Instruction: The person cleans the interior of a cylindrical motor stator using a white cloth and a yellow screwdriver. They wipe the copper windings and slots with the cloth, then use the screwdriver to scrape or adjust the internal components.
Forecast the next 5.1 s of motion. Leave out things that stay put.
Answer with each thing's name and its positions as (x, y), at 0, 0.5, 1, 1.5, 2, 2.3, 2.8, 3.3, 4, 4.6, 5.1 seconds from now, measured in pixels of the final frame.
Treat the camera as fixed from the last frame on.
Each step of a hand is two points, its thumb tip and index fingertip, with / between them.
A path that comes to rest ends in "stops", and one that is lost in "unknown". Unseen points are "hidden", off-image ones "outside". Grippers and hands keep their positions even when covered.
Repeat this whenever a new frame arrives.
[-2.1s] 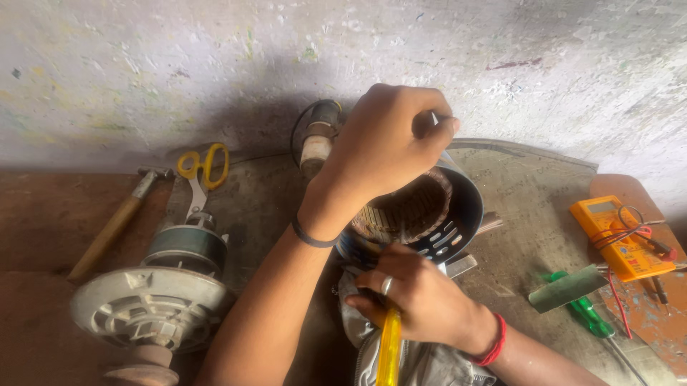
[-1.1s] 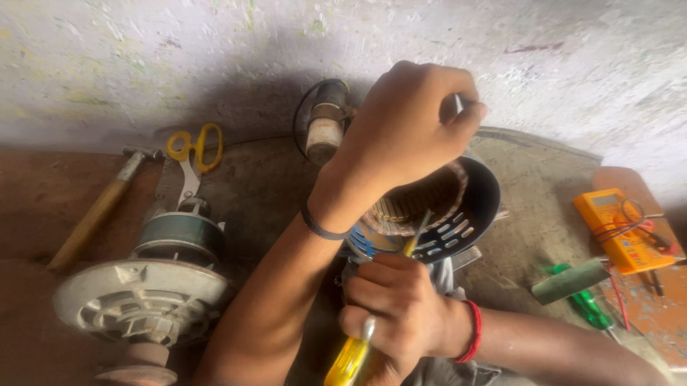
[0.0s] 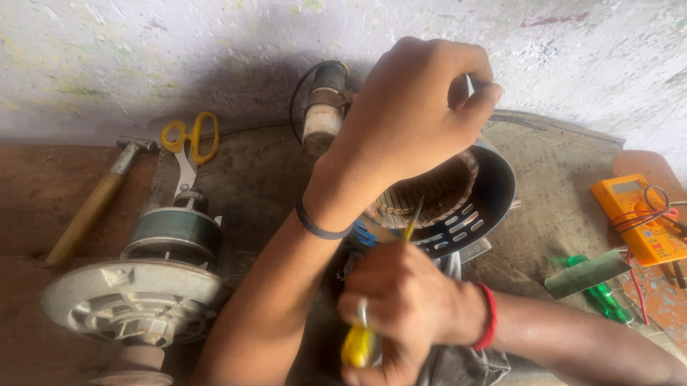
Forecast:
yellow screwdriver: (384, 282) (385, 272) (387, 261) (386, 272) (386, 281) (389, 293) (388, 293) (386, 285) (386, 273) (389, 293) (390, 278)
right hand: (346, 369)/(361, 318) (349, 358)/(360, 305) (356, 342)/(369, 293) (354, 357)/(364, 304) (353, 363)/(367, 317) (361, 372)/(386, 323) (358, 377)/(376, 324) (361, 370)/(381, 319) (359, 357)/(372, 307) (344, 380)/(365, 325) (347, 365)/(370, 311)

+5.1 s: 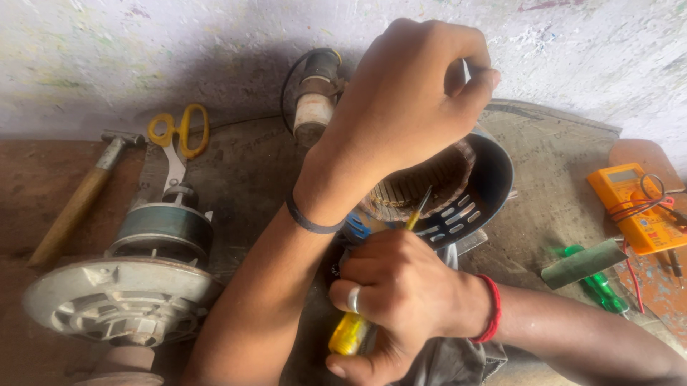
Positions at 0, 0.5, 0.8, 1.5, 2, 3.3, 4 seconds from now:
yellow screwdriver: (384, 271) (385, 276) (383, 262) (379, 275) (374, 274) (377, 258) (379, 270)
right hand: (340, 361)/(364, 306) (340, 369)/(361, 310) (337, 352)/(351, 296) (338, 362)/(353, 310) (335, 364)/(344, 310) (338, 345)/(348, 297) (337, 362)/(354, 310)

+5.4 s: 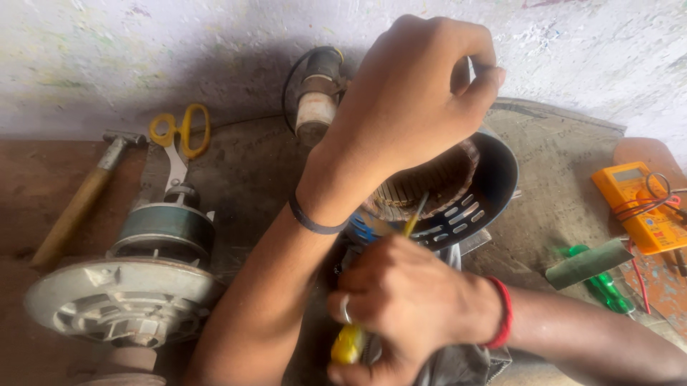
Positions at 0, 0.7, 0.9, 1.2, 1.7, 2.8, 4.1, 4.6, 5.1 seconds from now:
yellow screwdriver: (383, 279) (381, 259) (384, 250) (383, 257) (382, 272) (385, 272) (389, 268) (388, 278) (389, 274)
right hand: (341, 371)/(352, 317) (342, 347)/(359, 302) (344, 336)/(356, 289) (351, 341)/(355, 293) (349, 362)/(353, 307) (341, 366)/(357, 309) (344, 360)/(358, 309) (338, 377)/(350, 315) (342, 371)/(359, 312)

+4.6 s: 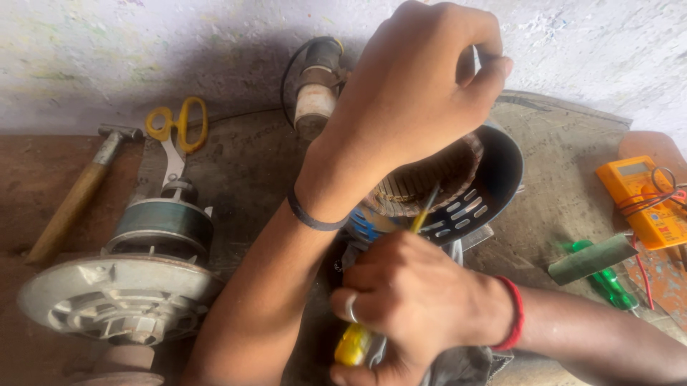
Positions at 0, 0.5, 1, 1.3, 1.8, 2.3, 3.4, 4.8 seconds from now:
right hand: (340, 374)/(352, 312) (344, 368)/(361, 309) (347, 355)/(362, 302) (343, 370)/(358, 308) (345, 366)/(359, 306) (345, 356)/(364, 299) (341, 369)/(353, 309) (344, 360)/(363, 303)

